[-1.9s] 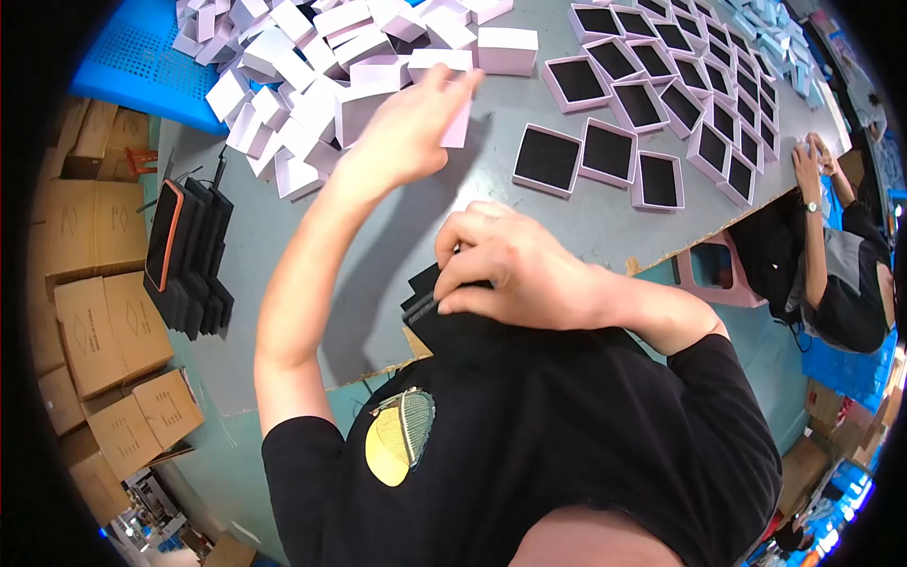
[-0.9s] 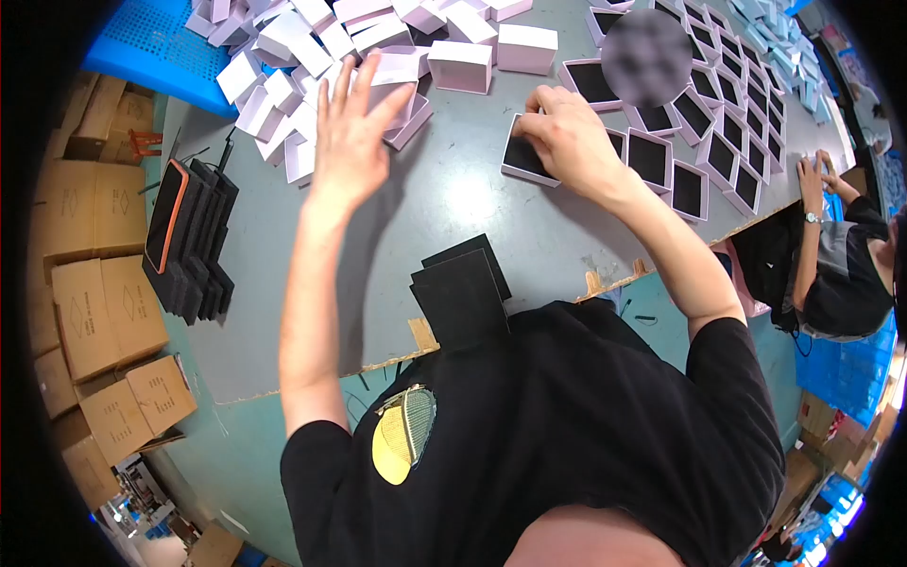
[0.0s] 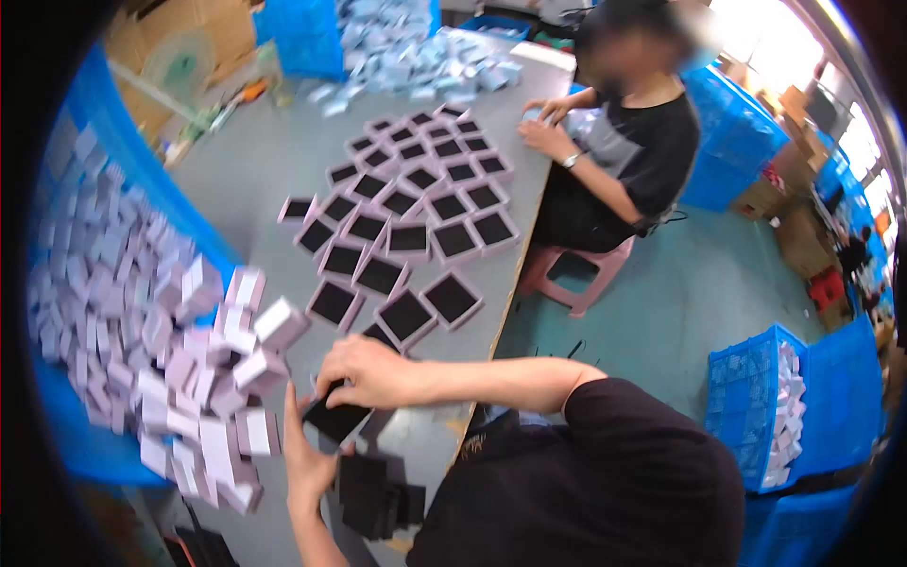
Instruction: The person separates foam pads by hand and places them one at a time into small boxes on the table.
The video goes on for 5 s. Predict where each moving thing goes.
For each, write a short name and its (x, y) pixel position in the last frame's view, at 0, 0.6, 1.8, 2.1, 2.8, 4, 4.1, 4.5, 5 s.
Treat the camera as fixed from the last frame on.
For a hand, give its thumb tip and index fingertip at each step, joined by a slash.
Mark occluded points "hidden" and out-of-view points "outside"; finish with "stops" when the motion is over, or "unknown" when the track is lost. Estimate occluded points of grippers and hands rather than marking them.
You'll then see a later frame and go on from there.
small lilac box: (337, 418) (313, 444) (316, 465) stops
small lilac box: (256, 431) (256, 431) (280, 441) (278, 442) (251, 432) stops
small lilac box: hidden hidden hidden hidden (220, 494) (281, 478) (279, 482) (268, 440) (268, 440)
small lilac box: hidden hidden hidden hidden hidden (290, 523) (290, 523) (294, 521) (296, 500)
black foam pad: (335, 415) (327, 424) (324, 446) stops
black foam pad: hidden hidden (265, 448) (270, 450) (252, 430) stops
black foam pad: hidden hidden (331, 460) (331, 460) (333, 463) (295, 461) (294, 465) (268, 440) (268, 440)
black foam pad: hidden hidden (384, 460) (384, 460) (384, 460) (384, 460) (384, 460) (389, 469) (340, 457)
left hand: (351, 445)/(289, 385) (357, 442)/(301, 394) (314, 439)/(246, 420) (314, 432)/(254, 415) (242, 476)/(196, 469) (320, 458)/(249, 428) (315, 464)/(246, 436) (330, 543)/(278, 508) (327, 514)/(272, 489)
right hand: (333, 405)/(326, 394) (329, 398)/(325, 391) (270, 408)/(266, 403) (276, 407)/(272, 403) (323, 447)/(308, 450) (290, 443)/(287, 437) (293, 449)/(289, 445) (364, 476)/(342, 469) (364, 442)/(342, 448)

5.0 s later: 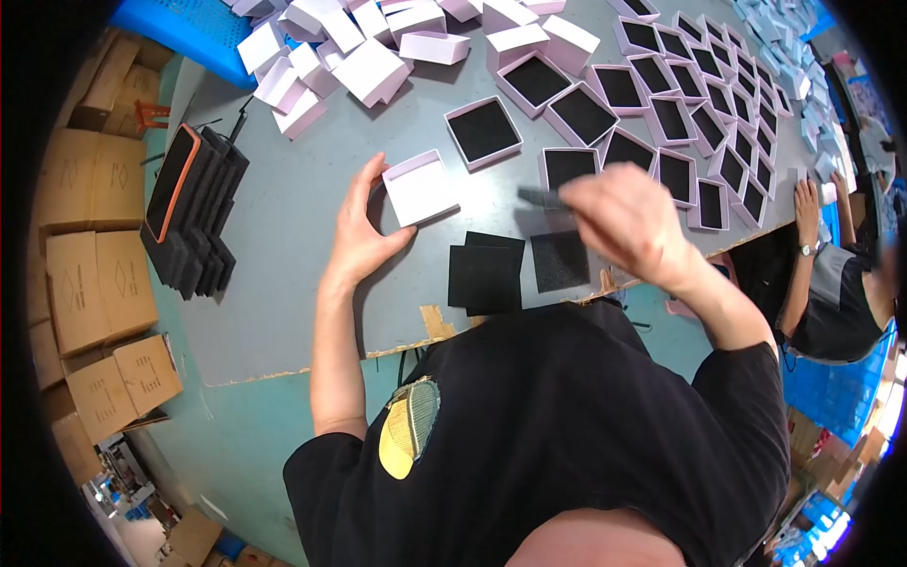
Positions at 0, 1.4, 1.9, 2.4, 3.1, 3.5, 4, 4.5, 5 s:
small lilac box: (421, 187) (512, 99) stops
small lilac box: hidden (372, 71) (424, 201) (428, 181) (465, 150) stops
small lilac box: hidden hidden (307, 73) (307, 73) (368, 116) (385, 202) (422, 188) stops
small lilac box: hidden hidden (433, 65) (433, 65) (433, 65) (433, 65) (433, 65) (431, 101) (473, 126)
black foam pad: (547, 198) (496, 110) stops
black foam pad: (560, 261) (566, 267) (428, 160) (426, 181) (466, 152) stops
black foam pad: (480, 276) (480, 276) (480, 276) (480, 276) (474, 212) (387, 201) (422, 188) stops
black foam pad: hidden hidden hidden hidden hidden (507, 259) (502, 239) (513, 127) (472, 127)
left hand: (409, 228)/(385, 156) (389, 83)/(360, 32) (419, 230)/(386, 171) (439, 215)/(407, 152) (388, 136)/(344, 87) (415, 231)/(351, 153) (418, 96)/(387, 61) (440, 135)/(410, 50) (492, 163)/(456, 71)
right hand: (585, 213)/(573, 195) (586, 293)/(570, 262) (435, 139)/(420, 123) (447, 181)/(435, 173) (525, 223)/(512, 207) (426, 220)/(418, 208) (506, 267)/(512, 235) (555, 154)/(553, 130) (509, 159)/(497, 147)

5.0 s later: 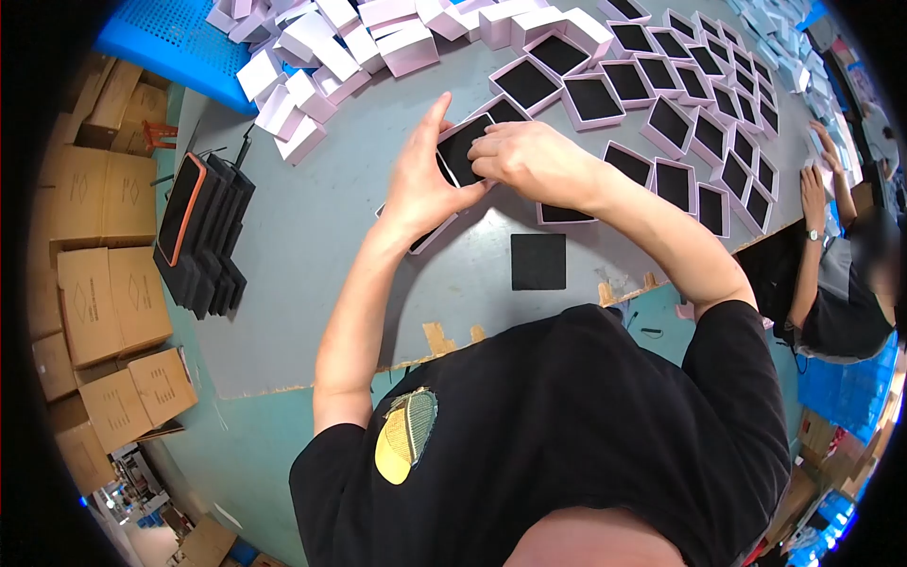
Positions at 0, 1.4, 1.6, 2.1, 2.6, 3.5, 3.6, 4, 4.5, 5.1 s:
small lilac box: (524, 84) (524, 84) (524, 84) (524, 84) (524, 84) (524, 84) (524, 84) (586, 48) hidden hidden
small lilac box: (425, 234) (425, 234) (425, 234) (432, 211) (513, 223) hidden hidden hidden hidden hidden
small lilac box: (465, 149) (719, 109) (719, 109) (719, 109) (719, 109) (719, 109) (719, 109) (719, 109) (719, 109) hidden
small lilac box: (407, 50) (603, 142) (613, 156) (651, 163) (651, 163) (743, 174) (749, 173) (738, 173) (738, 173) hidden
black foam pad: (425, 235) (425, 235) (425, 235) (433, 211) (513, 220) hidden hidden hidden hidden hidden
black foam pad: (465, 149) (719, 108) (719, 108) (719, 108) (719, 108) (719, 108) (719, 108) (719, 108) (719, 108) hidden
black foam pad: (537, 261) (612, 140) (617, 155) (651, 163) (651, 163) (747, 174) (746, 174) (740, 174) (740, 174) hidden
left hand: (485, 185)/(444, 95) (587, 183)/(577, 111) (579, 198)/(590, 121) (420, 196)/(389, 145) (521, 256)/(499, 157) (674, 130)/(690, 112) (611, 70)/(629, 42) (518, 46)/(541, 10) (419, 114)/(412, 58) (269, 34)/(256, 33)
right hand: (501, 180)/(488, 168) (625, 179)/(616, 154) (629, 207)/(613, 182) (688, 211)/(741, 179) (686, 174)/(718, 133) (728, 187)/(757, 164) (720, 162)/(738, 135) (563, 68)/(575, 28) outside outside

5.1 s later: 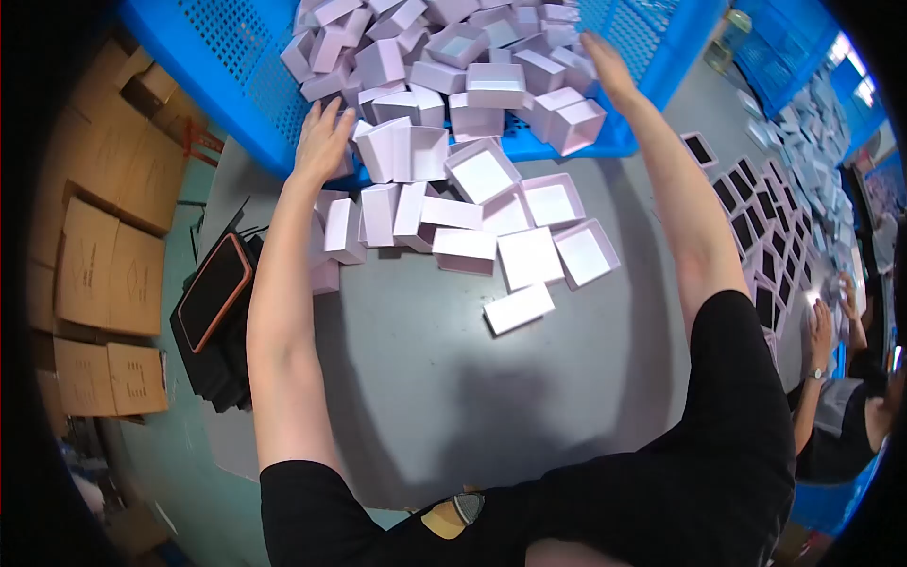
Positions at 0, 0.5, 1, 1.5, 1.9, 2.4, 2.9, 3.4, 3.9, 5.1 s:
stack of black foam pads: hidden (235, 378) (235, 378) (230, 381) (247, 370) (270, 388) (325, 428) (349, 459) (352, 451) (499, 465)
phone in orange case: (214, 291) (214, 291) (214, 291) (219, 296) (224, 294) (228, 290) (247, 312) (255, 335) (289, 340) (305, 410)
stack of long black foam strips: (220, 333) (220, 333) (220, 333) (220, 333) (220, 333) (220, 333) (227, 330) (224, 311) (325, 353) (325, 353)
left hand: (349, 112)/(333, 99) (381, 179)/(381, 170) (169, 327)/(157, 300) (213, 298)/(200, 266) (217, 300)/(200, 269) (224, 301)/(199, 272) (253, 343)/(195, 276) (244, 325)/(194, 275) (303, 381)/(284, 331) (466, 478)/(455, 441)
right hand: (578, 41)/(577, 31) (507, 88)/(505, 78) (340, 314)/(301, 291) (242, 396)/(213, 377) (254, 394)/(254, 387) (284, 406)/(284, 402) (347, 453)/(333, 447) (385, 486)/(360, 481) (384, 479)/(359, 476) (535, 506)/(511, 507)

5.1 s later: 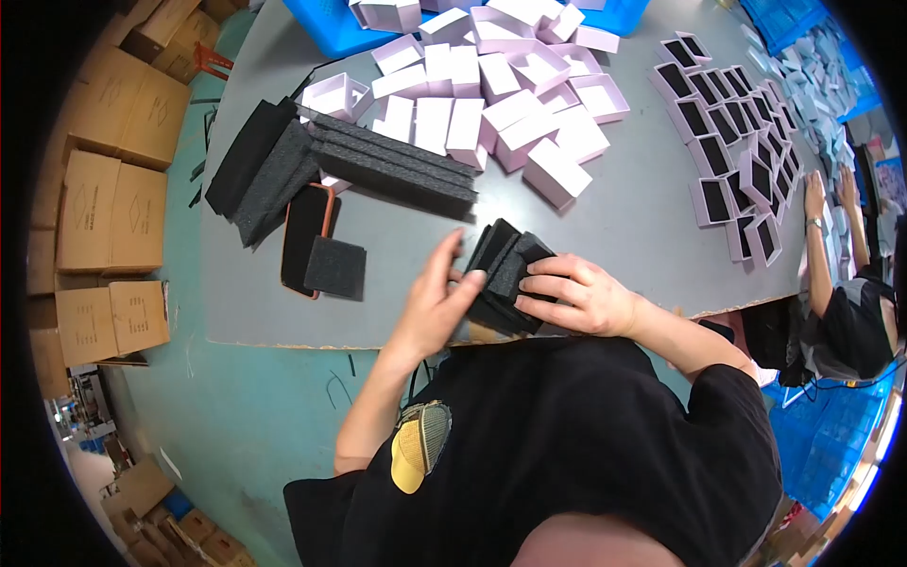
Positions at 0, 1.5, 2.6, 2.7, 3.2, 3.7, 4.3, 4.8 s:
small lilac box: hidden (645, 204) (713, 192) stops
small lilac box: hidden (550, 138) (566, 138) (563, 141) (688, 176) (708, 176) (723, 157) (723, 157)
small lilac box: hidden (615, 135) (615, 135) (615, 135) (615, 135) (615, 135) (624, 137) (633, 115)
black foam pad: hidden hidden (672, 278) (682, 271) (721, 156) (700, 171) (722, 156) (722, 156)
black foam pad: hidden hidden hidden hidden (661, 283) (661, 283) (661, 283) (712, 221)
stack of black foam pads: (507, 276) (578, 279) stops
left hand: (473, 274)/(462, 239) (604, 239)/(621, 170) (522, 163)/(573, 125) (512, 142)/(572, 119) (646, 184)/(666, 122) (666, 185)/(688, 134) (601, 148)/(623, 118) (607, 136)/(631, 81)
right hand: (548, 313)/(523, 300) (696, 180)/(693, 165) (665, 318)/(657, 299) (671, 305)/(670, 287) (728, 163)/(727, 146) (706, 161)/(705, 154) (707, 201)/(708, 184) (725, 242)/(726, 218)

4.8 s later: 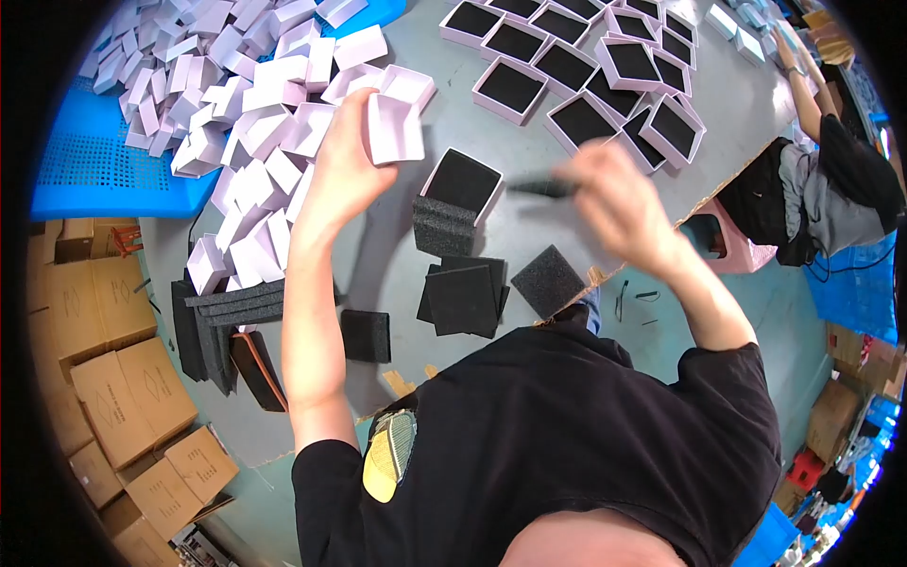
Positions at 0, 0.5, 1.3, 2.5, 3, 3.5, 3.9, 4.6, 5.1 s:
small lilac box: (394, 128) (490, 120) (493, 67) stops
small lilac box: (408, 86) (408, 86) (408, 98) (429, 107) (420, 117) (420, 117) (420, 117) hidden hidden
small lilac box: hidden hidden hidden (315, 198) (312, 201) (372, 182) (406, 168) (435, 92) (435, 92)
small lilac box: hidden hidden hidden (339, 155) (339, 155) (339, 155) (339, 155) (356, 137) (402, 192)
black foam pad: (543, 186) (489, 121) (494, 65) stops
black foam pad: (547, 282) (547, 282) (543, 287) (424, 108) (422, 115) (422, 115) (422, 115) hidden hidden
black foam pad: hidden hidden hidden hidden (432, 224) (395, 135) (406, 167) (435, 92) (435, 92)
black foam pad: hidden hidden hidden hidden hidden (461, 217) (461, 217) (461, 217) (429, 158)
left hand: (393, 161)/(378, 88) (491, 162)/(474, 86) (409, 129)/(396, 116) (433, 131)/(410, 91) (310, 218)/(333, 179) (364, 209)/(328, 116) (417, 200)/(370, 112) (356, 170)/(355, 157) (421, 219)/(387, 155)
right hand: (581, 195)/(561, 169) (501, 111)/(489, 95) (577, 318)/(542, 287) (439, 147)/(439, 130) (482, 256)/(458, 239) (426, 98)/(412, 89) (429, 163)/(412, 153) (468, 181)/(439, 162) (447, 140)/(431, 115)

